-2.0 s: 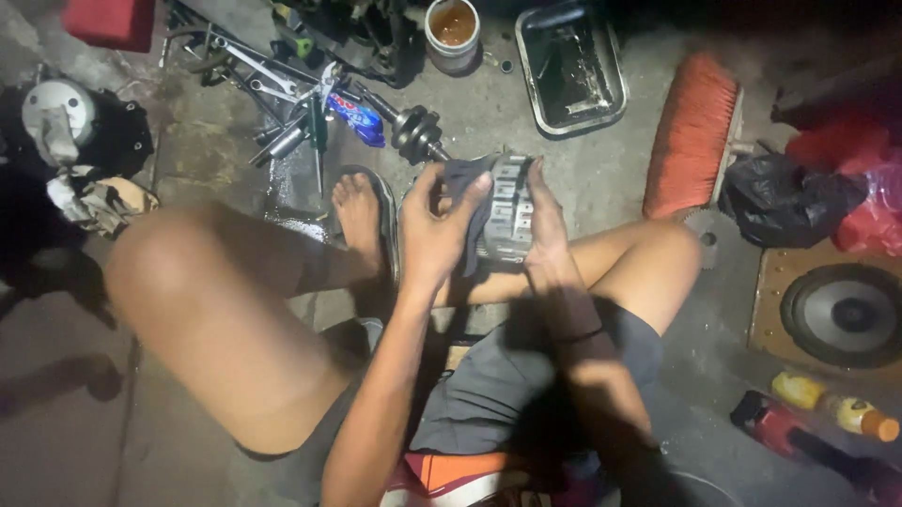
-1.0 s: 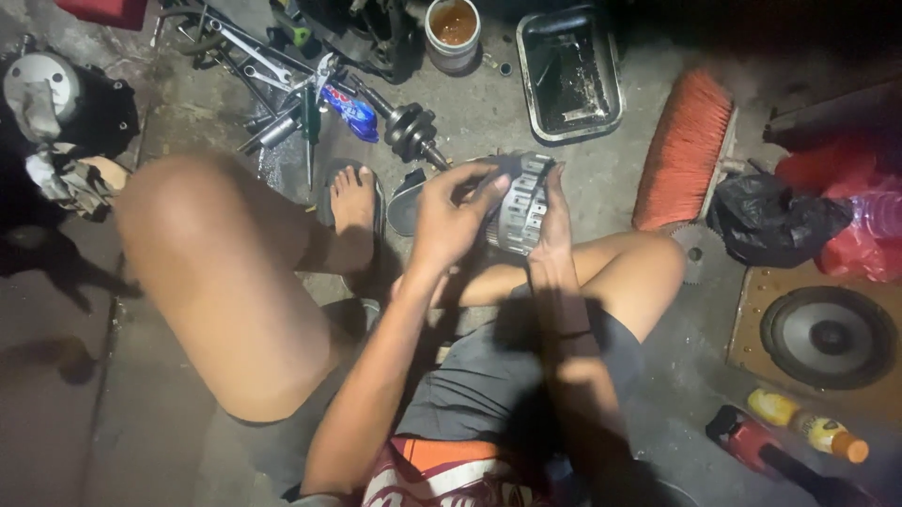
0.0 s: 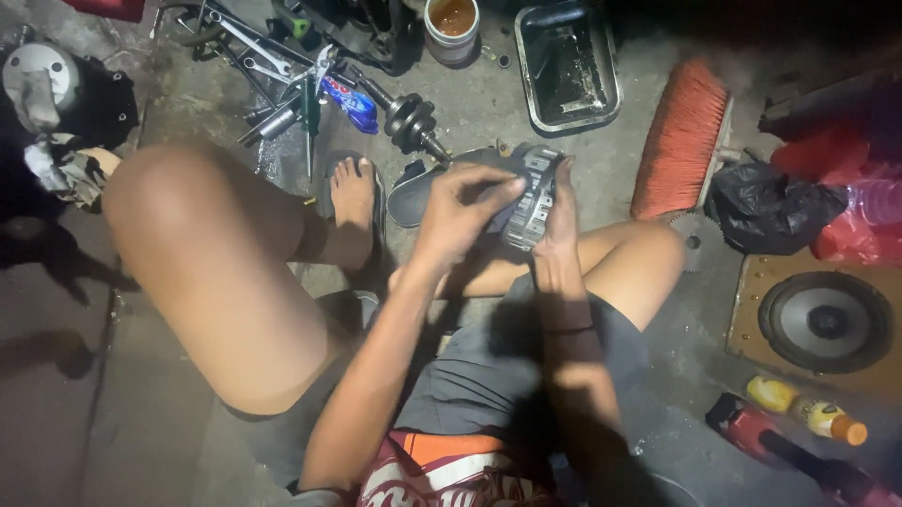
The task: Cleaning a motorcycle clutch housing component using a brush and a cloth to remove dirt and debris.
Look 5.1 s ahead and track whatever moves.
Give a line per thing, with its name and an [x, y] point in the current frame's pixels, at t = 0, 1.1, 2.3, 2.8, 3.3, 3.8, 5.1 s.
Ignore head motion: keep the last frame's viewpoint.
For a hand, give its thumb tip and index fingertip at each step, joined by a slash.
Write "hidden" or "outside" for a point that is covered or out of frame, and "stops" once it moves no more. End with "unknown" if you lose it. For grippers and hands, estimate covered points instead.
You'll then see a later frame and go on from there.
round slotted metal clutch housing: [530, 201] [510, 186] [525, 205] [505, 194] [518, 193] [530, 198] [521, 212]
dark grey cleaning cloth: [499, 197] [457, 187] [479, 191] [452, 198] [475, 192] [489, 191] [469, 188]
left hand: [515, 184]/[510, 175] [464, 161]/[462, 160] [496, 175]/[479, 126] [457, 167]/[449, 146] [459, 154]/[458, 128] [512, 176]/[497, 152] [483, 169]/[481, 169]
right hand: [573, 159]/[537, 161] [561, 165]/[527, 156] [581, 178]/[553, 160] [577, 167]/[544, 155] [561, 173]/[539, 162] [573, 182]/[553, 166] [574, 183]/[549, 155]

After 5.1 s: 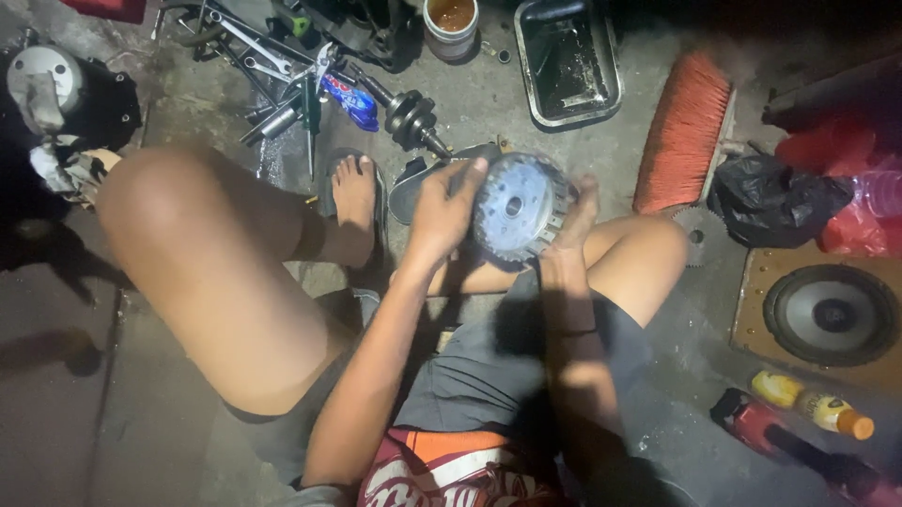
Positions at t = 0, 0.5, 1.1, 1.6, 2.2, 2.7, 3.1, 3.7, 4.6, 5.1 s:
round slotted metal clutch housing: [520, 207] [504, 192] [522, 193] [518, 194] [525, 197] [511, 199] [512, 203] [516, 206] [506, 211] [514, 206]
dark grey cleaning cloth: [467, 183] [457, 182] [490, 169] [478, 169] [488, 172] [471, 170] [486, 164] [485, 172] [485, 161] [486, 178]
left hand: [480, 164]/[480, 164] [454, 150]/[461, 153] [480, 155]/[486, 130] [491, 162]/[488, 132] [500, 164]/[500, 140] [494, 160]/[498, 146] [485, 154]/[485, 147] [496, 167]/[487, 132] [491, 166]/[492, 156] [496, 170]/[504, 144]
right hand: [573, 177]/[548, 150] [561, 148]/[529, 149] [574, 152]/[539, 148] [574, 146]/[534, 142] [580, 146]/[541, 140] [558, 159]/[540, 135] [562, 160]/[538, 140] [565, 159]/[536, 138] [543, 166]/[522, 149] [556, 160]/[536, 150]

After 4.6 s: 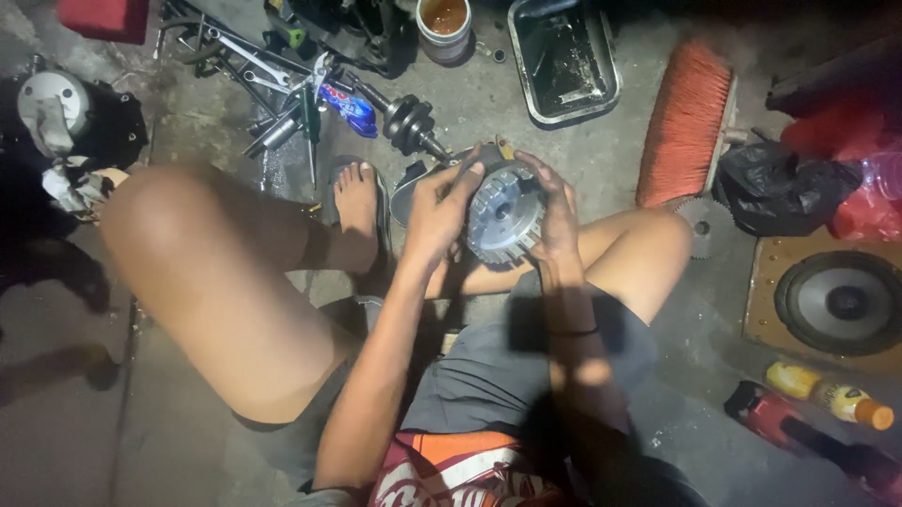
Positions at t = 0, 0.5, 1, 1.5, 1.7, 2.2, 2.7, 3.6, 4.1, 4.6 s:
round slotted metal clutch housing: [505, 214] [513, 208] [524, 220] [529, 209] [526, 205] [533, 201] [534, 205] [524, 206] stops
dark grey cleaning cloth: [479, 166] [481, 183] [494, 189] [490, 180] [484, 177] [499, 178] [495, 181] [486, 183] [470, 179] [473, 191]
left hand: [484, 172]/[486, 160] [490, 175]/[498, 148] [510, 182]/[513, 155] [509, 176]/[518, 154] [491, 160]/[505, 140] [506, 177]/[506, 145] [509, 191]/[495, 166] [507, 196]/[482, 170] [487, 181]/[477, 169] [489, 186]/[476, 173]
right hand: [540, 168]/[519, 151] [554, 160]/[534, 151] [566, 169]/[534, 157] [575, 162]/[537, 155] [580, 162]/[542, 159] [583, 167]/[549, 159] [582, 162]/[549, 162] [569, 169]/[538, 164] [571, 171]/[542, 171] [561, 159]/[537, 163]

